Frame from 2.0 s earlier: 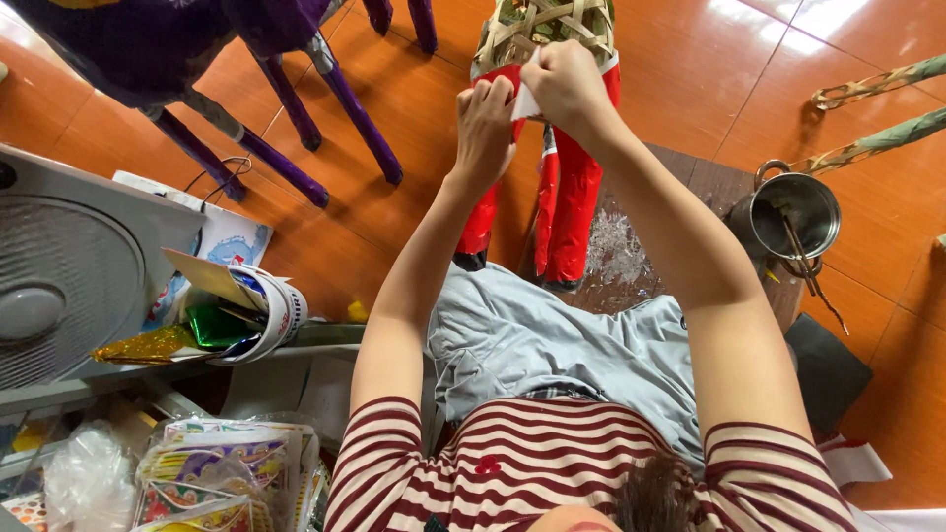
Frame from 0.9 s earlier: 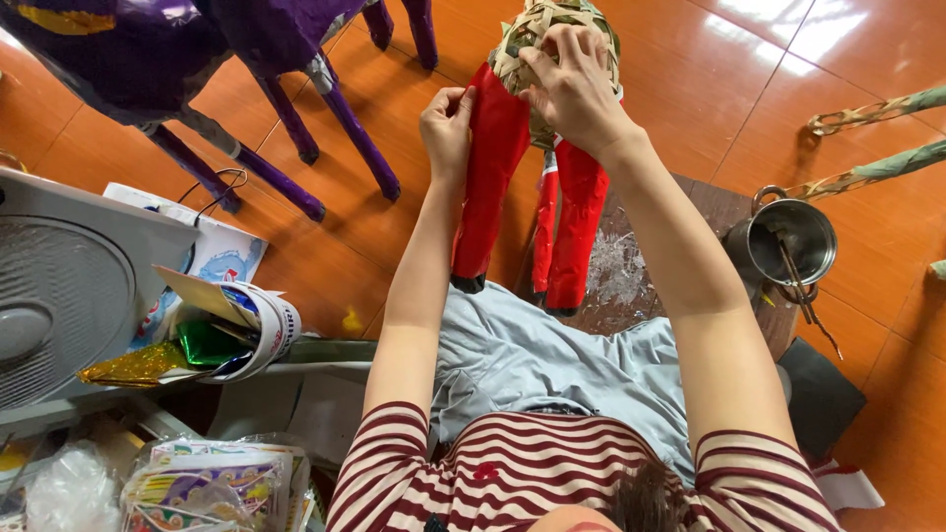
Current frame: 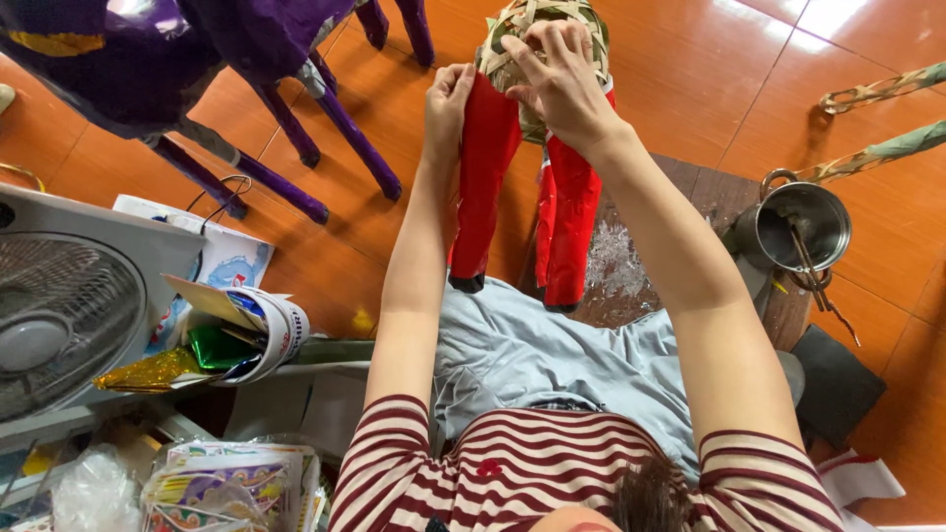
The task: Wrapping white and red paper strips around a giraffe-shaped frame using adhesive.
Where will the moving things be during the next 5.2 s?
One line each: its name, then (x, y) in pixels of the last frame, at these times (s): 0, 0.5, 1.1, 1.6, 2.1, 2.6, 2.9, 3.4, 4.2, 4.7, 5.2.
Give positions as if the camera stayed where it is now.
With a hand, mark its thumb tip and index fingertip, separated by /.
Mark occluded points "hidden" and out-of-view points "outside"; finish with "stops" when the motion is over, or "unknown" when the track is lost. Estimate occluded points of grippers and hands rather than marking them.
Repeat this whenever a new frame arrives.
bamboo animal frame with red paper legs: (532, 121) (521, 109) (507, 138) (535, 91) (558, 87) stops
bundle of red and white paper strips: hidden hidden (822, 516) (822, 516) (822, 516) (822, 516) (822, 516) (822, 516) (793, 504) (778, 497) outside
left hand: (469, 64)/(480, 72) (435, 107)/(430, 87) (450, 252)/(448, 201) (472, 256)/(480, 252) (621, 325)/(623, 324) (610, 318)/(611, 316) (611, 315)/(614, 313) (620, 315)/(622, 317) (624, 311)/(628, 313) (620, 309)/(624, 313) (635, 320)/(642, 324)
right hand: (510, 91)/(508, 42) (553, 56)/(556, 13) (524, 286)/(562, 217) (705, 302)/(754, 274) (886, 366)/(878, 363) (766, 281)/(774, 283) (761, 278)/(764, 282) (908, 420)/(918, 430) (856, 524)/(860, 521) (793, 494)/(809, 483) outside

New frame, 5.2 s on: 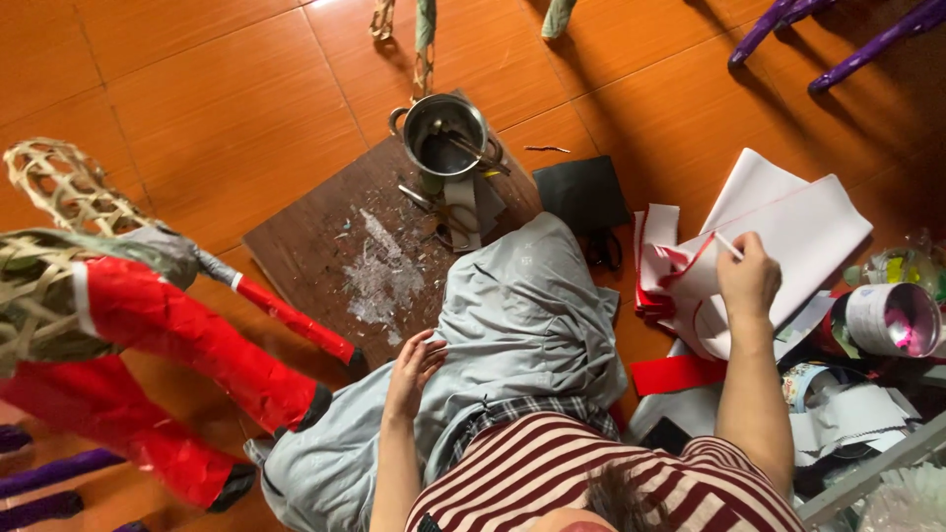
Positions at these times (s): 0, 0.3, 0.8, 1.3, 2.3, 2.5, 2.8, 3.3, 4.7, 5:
bundle of red and white paper strips: (683, 269) (617, 318) (487, 330) (436, 319) (528, 273) (538, 271) (528, 268) (570, 261) (649, 269) (573, 295)
single red and white paper strip: hidden hidden hidden hidden (411, 383) (405, 368) (407, 342) (397, 332) (399, 341) (395, 334)
left hand: (418, 342)/(429, 331) (466, 334)/(466, 310) (418, 319)/(405, 297) (355, 315)/(350, 298) (393, 331)/(393, 316) (387, 329)/(389, 318) (379, 328)/(378, 316) (374, 333)/(371, 322) (380, 343)/(373, 328) (371, 336)/(363, 321)
right hand: (726, 249)/(730, 250) (575, 281)/(588, 281) (430, 312)/(431, 295) (468, 323)/(450, 293) (560, 220)/(552, 215) (581, 228)/(584, 202) (541, 307)/(529, 267) (611, 252)/(614, 240) (622, 247)/(617, 242) (574, 224)/(574, 216)

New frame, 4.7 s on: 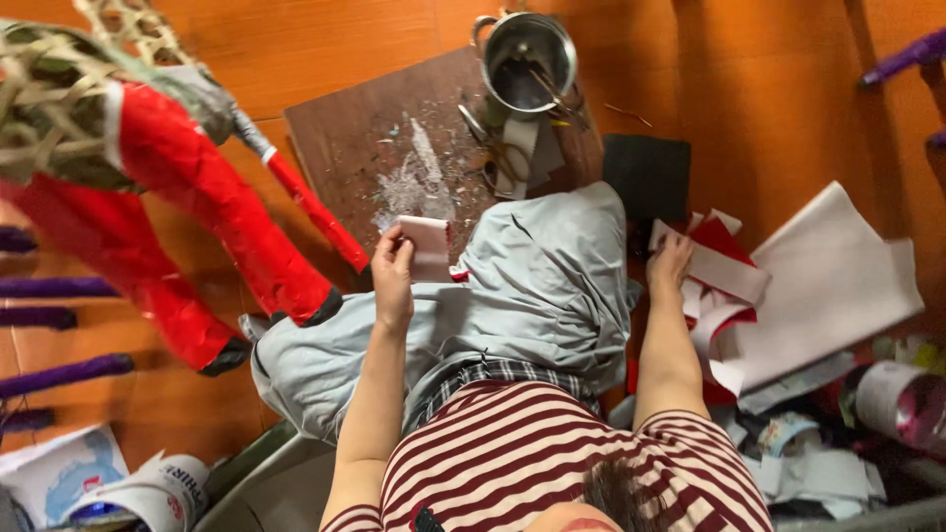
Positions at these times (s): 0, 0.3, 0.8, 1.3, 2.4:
bundle of red and white paper strips: (717, 273) (652, 270) stops
single red and white paper strip: (427, 248) (428, 239) (421, 249) (419, 239) (404, 291)
left hand: (408, 242)/(406, 225) (404, 232)/(401, 214) (397, 237)/(405, 220) (396, 238)/(399, 219) (379, 240)/(400, 225)
right hand: (669, 243)/(667, 236) (640, 200)/(643, 192) (432, 230)/(432, 218) (435, 217)/(431, 216) (450, 256)/(433, 246)

